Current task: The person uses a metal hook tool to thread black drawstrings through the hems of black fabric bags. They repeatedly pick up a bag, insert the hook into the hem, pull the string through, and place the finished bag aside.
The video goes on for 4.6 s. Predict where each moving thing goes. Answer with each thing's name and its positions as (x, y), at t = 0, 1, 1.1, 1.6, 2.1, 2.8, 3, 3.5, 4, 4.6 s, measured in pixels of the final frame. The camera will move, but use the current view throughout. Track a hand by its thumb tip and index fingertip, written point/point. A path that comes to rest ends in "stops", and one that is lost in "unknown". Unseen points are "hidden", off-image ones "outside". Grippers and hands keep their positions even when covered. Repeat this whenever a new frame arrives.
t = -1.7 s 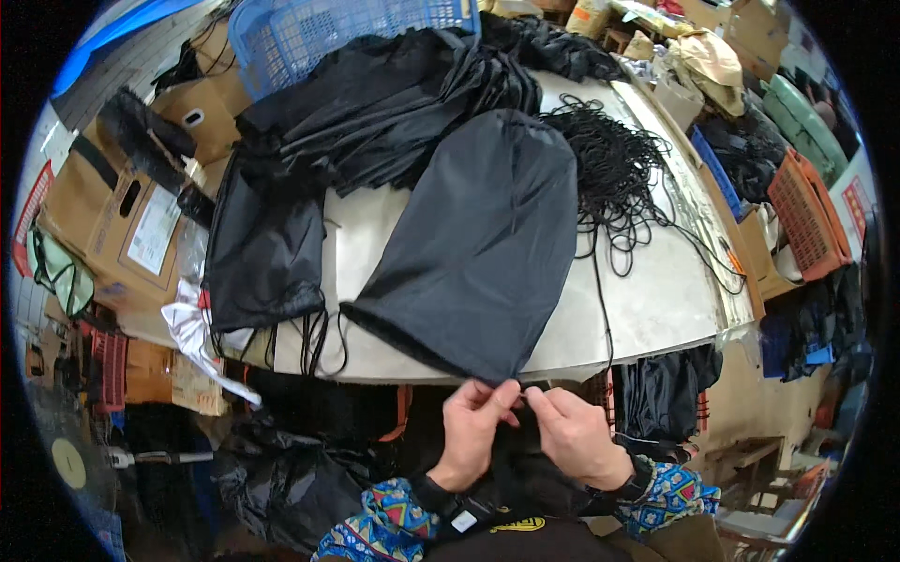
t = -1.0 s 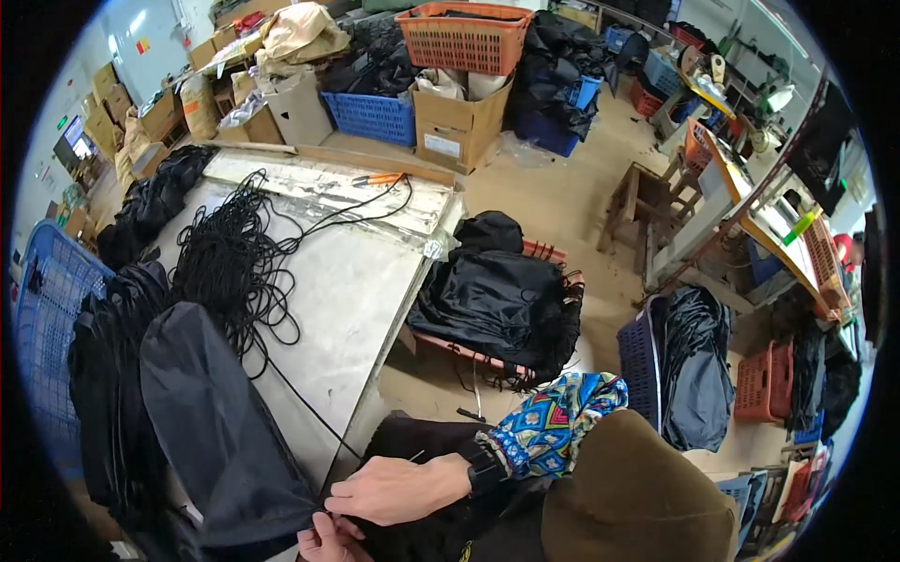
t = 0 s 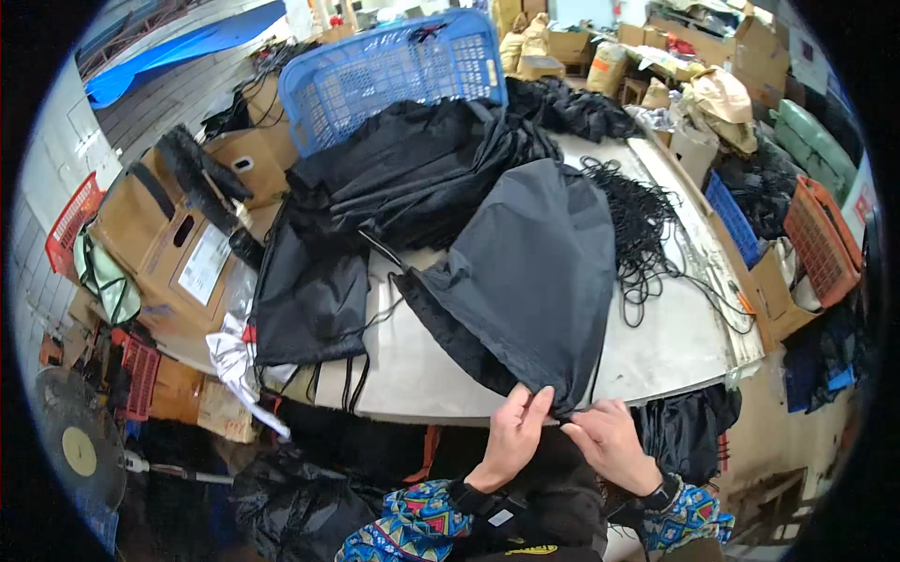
black fabric bag: (527, 281) (583, 319) (585, 320) (585, 320) (572, 307) (680, 309) (676, 300) (704, 316) (703, 326) (653, 336)
metal hook tool: (562, 420) (769, 442) (724, 414) (647, 392) (647, 367) outside (657, 540) outside (629, 550) (598, 490)
black drawstring: (596, 377) (585, 317) (588, 325) (493, 364) (579, 399) (631, 556) (638, 534) hidden hidden hidden
left hand: (549, 391)/(548, 404) (454, 346)/(464, 339) (480, 349)/(487, 344) (523, 491)/(523, 482) (522, 407)/(521, 411) (561, 410)/(552, 411) (550, 409)/(538, 422) (573, 415)/(556, 428) (572, 410)/(555, 425) (552, 411)/(553, 411)
right hand: (574, 425)/(576, 423) (793, 407)/(785, 399) (738, 387)/(726, 385) (639, 363)/(622, 364) (633, 371)/(624, 362) outside/(647, 554) (634, 556)/(644, 543) (603, 533)/(608, 524) (604, 539)/(611, 531) (596, 516)/(606, 493)

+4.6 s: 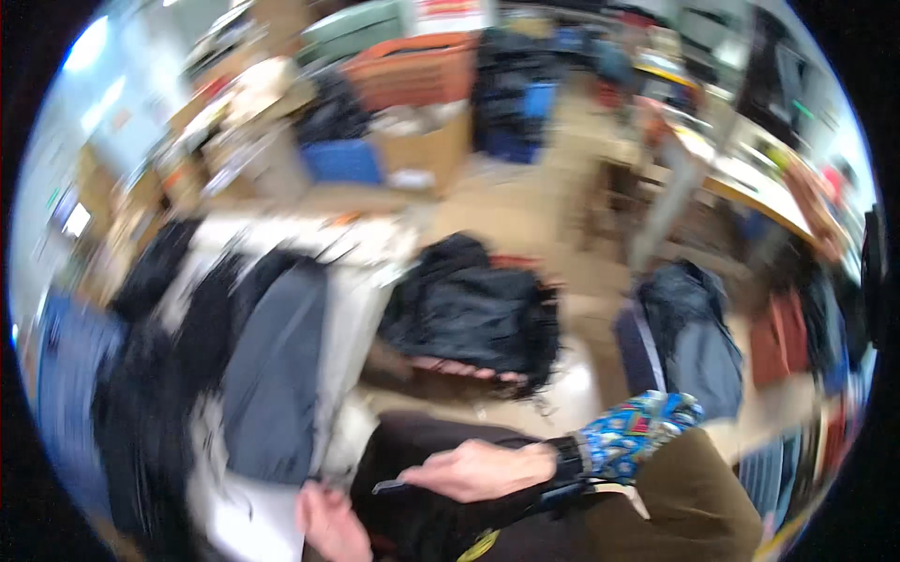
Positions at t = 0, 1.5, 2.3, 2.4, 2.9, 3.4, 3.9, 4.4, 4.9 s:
black fabric bag: (278, 372) (257, 449) (284, 393) (265, 417) (252, 420) (300, 374) (298, 403) (161, 508) (224, 520)
metal hook tool: (401, 483) (374, 495) (384, 470) (381, 489) (359, 488) (235, 377) (405, 140) (471, 126) (303, 456)
black drawstring: hidden (358, 501) (383, 466) (378, 485) (370, 481) (290, 400) (334, 320) (320, 454) outside
left hand: (307, 488)/(310, 487) (284, 533)/(296, 530) (362, 472)/(378, 476) (310, 488)/(326, 488) (314, 480)/(338, 495) (379, 463)/(379, 464) (263, 464)/(208, 468) outside (313, 551)/(324, 541)
right hand: (436, 489)/(408, 478) (385, 496)/(368, 492) (393, 472)/(396, 477) (387, 487)/(383, 485) (368, 484)/(378, 489) (251, 415)/(243, 403) (393, 142)/(370, 136) (470, 144)/(463, 139) (311, 467)/(278, 460)

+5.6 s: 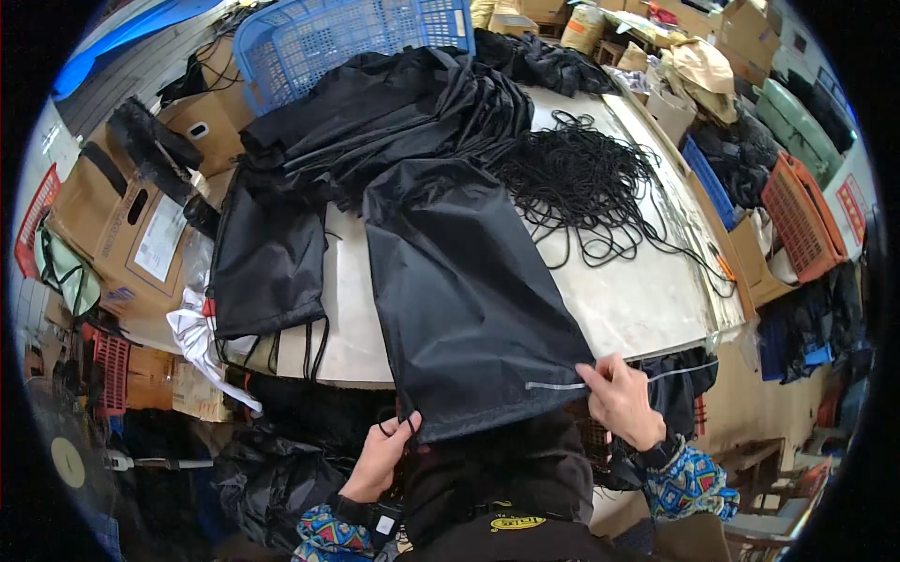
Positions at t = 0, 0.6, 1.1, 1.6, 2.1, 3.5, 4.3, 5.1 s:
black fabric bag: (464, 302) (503, 296) (491, 269) (488, 266) (429, 272) (276, 243) stops
metal hook tool: (605, 382) (610, 393) (619, 381) (613, 378) (571, 396) (546, 391) (538, 379) (605, 399)
black drawstring: (394, 426) (410, 284) (410, 284) hidden hidden hidden hidden hidden
black drawstring: hidden hidden hidden hidden hidden (426, 259) (426, 259) (548, 248)
stack of black fabric bags: (394, 115) (394, 115) (426, 113) (464, 110) (453, 109) stops
left hand: (418, 413)/(426, 421) (367, 247)/(342, 196) (396, 165)/(404, 153) (430, 154)/(442, 115) (375, 292)/(370, 296) (423, 244)/(420, 239) (407, 361)/(410, 345) (547, 236)/(545, 230)
right hand: (596, 389)/(584, 367) (626, 400)/(613, 379) (638, 384)/(622, 355) (633, 376)/(612, 351) (580, 389)/(569, 366) (551, 385)/(546, 365) (548, 396)/(543, 375) (608, 413)/(605, 397)

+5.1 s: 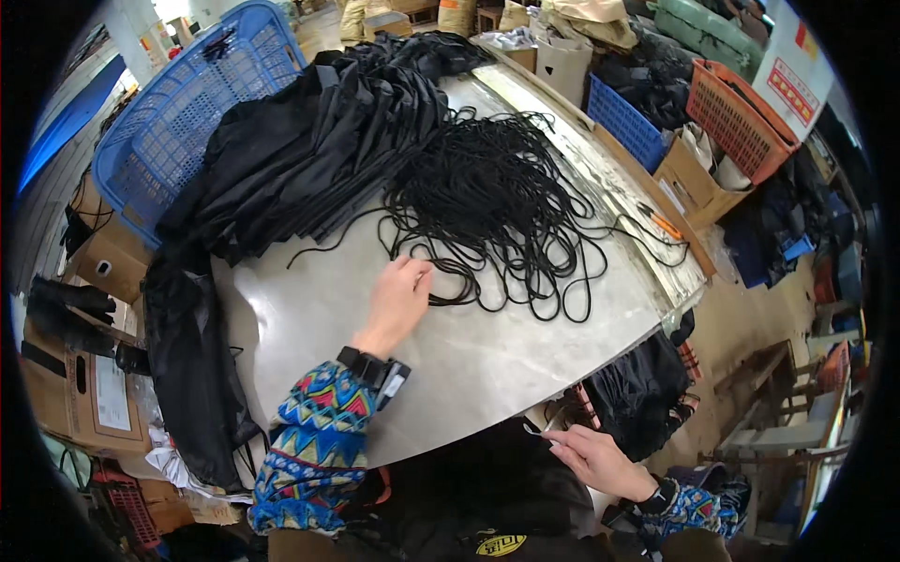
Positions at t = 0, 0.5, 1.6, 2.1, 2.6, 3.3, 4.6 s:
metal hook tool: (548, 437) (558, 440) (630, 356) (576, 453) (471, 479) (523, 450) (521, 411)
black drawstring: (443, 281) (455, 329) (395, 378) (417, 390) (442, 396) (446, 384) (437, 385)
left hand: (431, 275)/(428, 269) (481, 383)/(477, 374) (324, 529)/(333, 519) (401, 452)/(403, 434) (449, 473)/(449, 459) (449, 451)/(457, 439) (419, 454)/(426, 442)
right hand: (554, 453)/(548, 434) (560, 448)/(552, 431) (613, 356)/(609, 338) (522, 478)/(523, 475) (470, 486)/(443, 451) (476, 449)/(480, 448) (458, 435)/(454, 432)

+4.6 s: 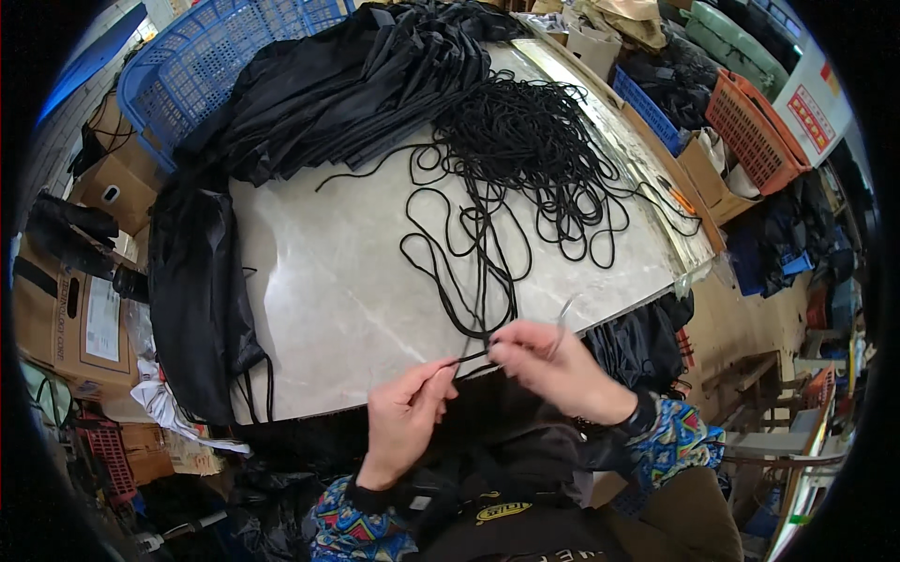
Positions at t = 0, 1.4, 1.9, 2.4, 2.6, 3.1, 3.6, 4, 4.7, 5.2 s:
metal hook tool: (560, 330) (496, 391) (495, 391) (499, 388) (495, 395) (488, 409) (488, 436) (547, 521) (519, 346) (506, 320)
black drawstring: (475, 302) (453, 311) (448, 310) (448, 311) (450, 311) (458, 315) (460, 324) (473, 346) (481, 297) (470, 291)
left hand: (450, 374)/(457, 364) (440, 393)/(445, 387) (437, 396)/(443, 392) (439, 398)/(445, 396) (441, 397)/(447, 395) (438, 393)/(453, 386) (437, 415)/(445, 410) (245, 329)/(261, 326) (300, 134)/(297, 115) (309, 80)/(309, 80)
right hand: (496, 351)/(490, 352) (514, 406)/(502, 390) (508, 403)/(498, 385) (515, 398)/(506, 383) (513, 406)/(504, 389) (508, 417)/(495, 403) (511, 451)/(493, 437) (523, 532)/(503, 536) (538, 340)/(535, 348) (514, 321)/(513, 323)

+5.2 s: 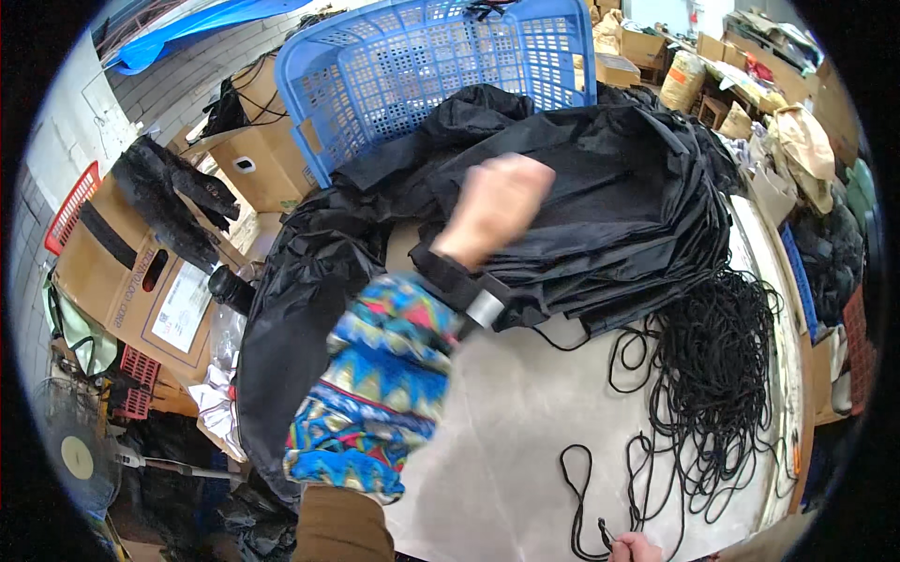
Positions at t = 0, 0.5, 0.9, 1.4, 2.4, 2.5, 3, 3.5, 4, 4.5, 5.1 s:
metal hook tool: (610, 541) (610, 540) (610, 538) outside outside outside outside outside outside outside outside
black drawstring: (598, 499) (579, 488) (585, 497) (591, 522) outside outside (652, 559) (638, 558) (645, 549) outside (638, 561)
black fabric bag: (577, 176) (521, 168) (383, 84) (623, 278) (589, 536) (606, 541) (620, 542) (594, 519) (591, 528) stops
left hand: (543, 180)/(539, 176) (386, 181)/(389, 175) (333, 66)/(332, 68) (488, 250)/(489, 246) (507, 543)/(505, 553) (520, 561)/outside (508, 546)/(522, 533) outside outside stops
right hand: (616, 545)/(614, 545) (620, 548)/(621, 544) (620, 545)/(618, 540) outside outside outside outside outside outside outside outside

